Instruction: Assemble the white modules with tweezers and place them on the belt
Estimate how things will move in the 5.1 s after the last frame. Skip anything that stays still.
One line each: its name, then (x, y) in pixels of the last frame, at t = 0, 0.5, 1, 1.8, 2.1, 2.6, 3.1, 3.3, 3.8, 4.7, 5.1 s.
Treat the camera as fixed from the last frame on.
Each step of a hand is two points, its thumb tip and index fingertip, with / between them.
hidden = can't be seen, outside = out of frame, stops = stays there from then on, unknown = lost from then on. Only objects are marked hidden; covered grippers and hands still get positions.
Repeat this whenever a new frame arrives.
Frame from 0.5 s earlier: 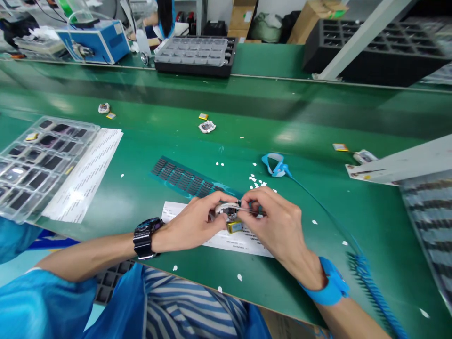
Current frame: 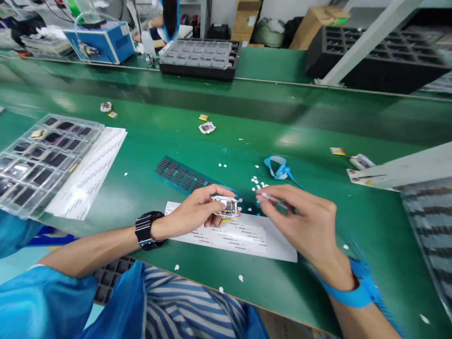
white module with yellow battery: (225, 207) (228, 210) (224, 207) (225, 208) (224, 211) (231, 212) (229, 207) (200, 150) (184, 138) (150, 112) (150, 112)
white module with yellow battery: (207, 127) (207, 127) (207, 127) (207, 127) (207, 127) (207, 127) (207, 127) (207, 127) (207, 127) (231, 181) (232, 200)
metal tweezers: (275, 201) (254, 229) (256, 220) (263, 199) (258, 202) (257, 213) (252, 213) (271, 200) (259, 198) (256, 217) (257, 221)
left hand: (228, 205)/(234, 199) (231, 208)/(237, 203) (230, 209)/(236, 200) (234, 209)/(237, 207) (229, 212)/(232, 213) (231, 203)/(232, 204) (227, 196)/(235, 191) (195, 140)/(203, 139) (176, 125)/(172, 115) (231, 182)/(220, 163) (235, 199)/(234, 197)
right hand: (263, 195)/(255, 197) (256, 208)/(239, 208) (247, 209)/(231, 209) (232, 207)/(235, 208) (231, 210)/(232, 212) (236, 207)/(231, 209) (241, 205)/(236, 205) (253, 193)/(247, 197) (249, 193)/(244, 196) (244, 206)/(239, 201) (245, 209)/(230, 205)

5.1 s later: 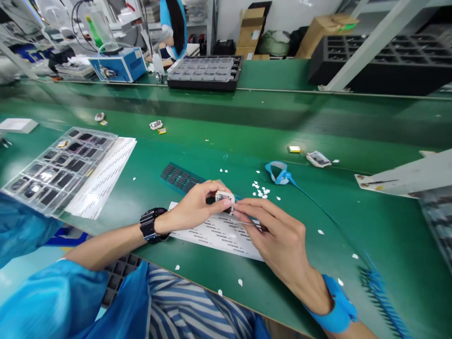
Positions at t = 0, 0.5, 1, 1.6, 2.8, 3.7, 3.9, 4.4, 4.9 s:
white module with yellow battery: (225, 201) (220, 201) (220, 199) (226, 204) (225, 208) (225, 203) (227, 204) (225, 209) (229, 209)
metal tweezers: (254, 223) (243, 235) (259, 213) (250, 219) (261, 211) (249, 216) (254, 218) (263, 207) (258, 211)
left hand: (233, 202)/(233, 201) (232, 198)/(227, 201) (229, 193)/(219, 197) (234, 204)/(222, 204) (236, 203)/(236, 201) (232, 207)/(231, 205) (233, 209)/(235, 205) (232, 213)/(232, 215) (233, 207)/(234, 210)
right hand: (243, 212)/(228, 207) (242, 218)/(228, 215) (246, 205)/(243, 207) (246, 208)/(237, 207) (256, 205)/(244, 203) (242, 208)/(235, 208) (242, 207)/(238, 205) (237, 211)/(236, 215) (238, 210)/(235, 212)

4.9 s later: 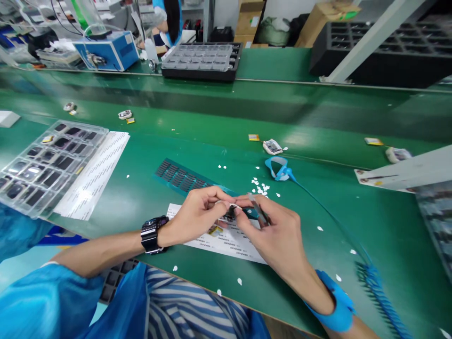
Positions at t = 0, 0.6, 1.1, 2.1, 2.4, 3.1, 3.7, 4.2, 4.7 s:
white module with yellow battery: (230, 211) (232, 210) (221, 214) (222, 206) (217, 194) (222, 199) (221, 200) (220, 197) (228, 199)
metal tweezers: (258, 209) (262, 212) (272, 204) (275, 197) (289, 197) (286, 217) (284, 218) (309, 210) (318, 208)
left hand: (232, 206)/(233, 208) (233, 203)/(237, 192) (223, 208)/(229, 210) (227, 210)/(230, 204) (224, 192)/(226, 187) (229, 192)/(230, 187) (229, 199)/(227, 187) (231, 203)/(229, 187) (230, 198)/(241, 179)
right hand: (238, 209)/(235, 210) (245, 201)/(240, 206) (243, 219)/(248, 217) (252, 206)/(261, 209) (261, 197)/(265, 200) (238, 205)/(252, 211) (236, 205)/(249, 211) (261, 195)/(272, 200) (266, 196)/(268, 197)

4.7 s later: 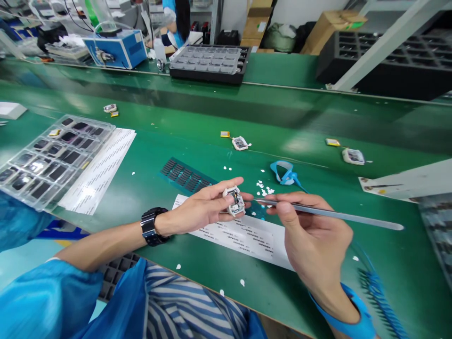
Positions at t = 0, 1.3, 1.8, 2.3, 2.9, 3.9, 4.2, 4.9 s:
white module with yellow battery: (234, 201) (237, 199) (230, 200) (217, 179) (208, 175) (211, 181) (211, 180) (229, 200)
metal tweezers: (326, 213) (314, 230) (332, 208) (301, 198) (260, 190) (262, 186) (254, 181) (284, 197)
blue film sheet with black strips: (194, 179) (194, 179) (194, 179) (194, 179) (207, 192) (208, 198) (184, 188) (184, 188)
left hand: (237, 199)/(248, 181) (238, 202)/(246, 185) (241, 204)/(241, 185) (223, 180)/(223, 166) (212, 175)/(210, 163) (214, 179)/(213, 169) (214, 179)/(214, 170) (236, 194)/(245, 189)
right hand: (274, 199)/(276, 200) (257, 212)/(264, 214) (281, 201)/(271, 199) (293, 188)/(264, 202) (233, 190)/(233, 192) (238, 185)/(236, 193) (239, 182)/(239, 188) (247, 201)/(245, 204)

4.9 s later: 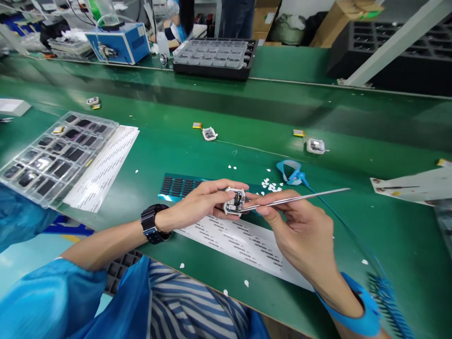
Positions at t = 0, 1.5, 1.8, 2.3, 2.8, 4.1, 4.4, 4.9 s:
white module with yellow battery: (234, 201) (232, 197) (234, 199) (215, 190) hidden (155, 110) stops
white module with yellow battery: (209, 134) (209, 134) (209, 134) (209, 134) (209, 134) (232, 198) (231, 201) (228, 196)
metal tweezers: (293, 199) (296, 202) (295, 205) (314, 189) (311, 183) (254, 233) (248, 237) (278, 202)
left hand: (243, 195)/(251, 189) (239, 212)/(250, 187) (239, 213)/(247, 186) (235, 191)/(231, 167) (175, 110)/(170, 107) (233, 200)/(232, 192) (235, 202)/(232, 195) (233, 198)/(230, 191)
right hand: (253, 202)/(251, 205) (257, 204)/(254, 204) (256, 206)/(252, 204) (276, 189)/(275, 187) (279, 181)/(274, 181) (253, 209)/(234, 206) (250, 211)/(233, 210) (263, 194)/(254, 196)

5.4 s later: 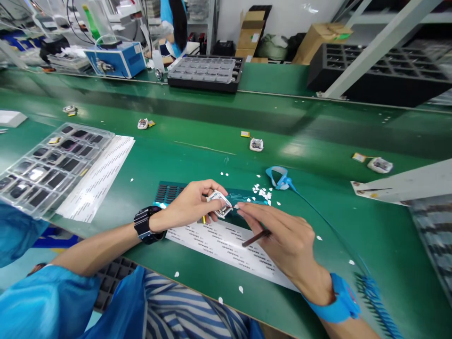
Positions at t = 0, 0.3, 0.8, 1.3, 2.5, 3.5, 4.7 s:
white module with yellow battery: (220, 203) (225, 208) (228, 209) (226, 210) (224, 212) (206, 190) (209, 184)
metal tweezers: (257, 237) (256, 237) (256, 235) (252, 234) (247, 237) (265, 188) (275, 178)
left hand: (229, 202)/(225, 197) (231, 207)/(230, 203) (236, 211)/(234, 205) (232, 210)/(234, 208) (231, 217)/(232, 210) (218, 187)/(215, 187) (215, 179)/(212, 180)
right hand: (247, 210)/(235, 209) (246, 210)/(234, 210) (240, 210)/(232, 212) (239, 211)/(230, 213) (236, 213)/(227, 215) (234, 186)/(236, 188) (249, 182)/(252, 184)

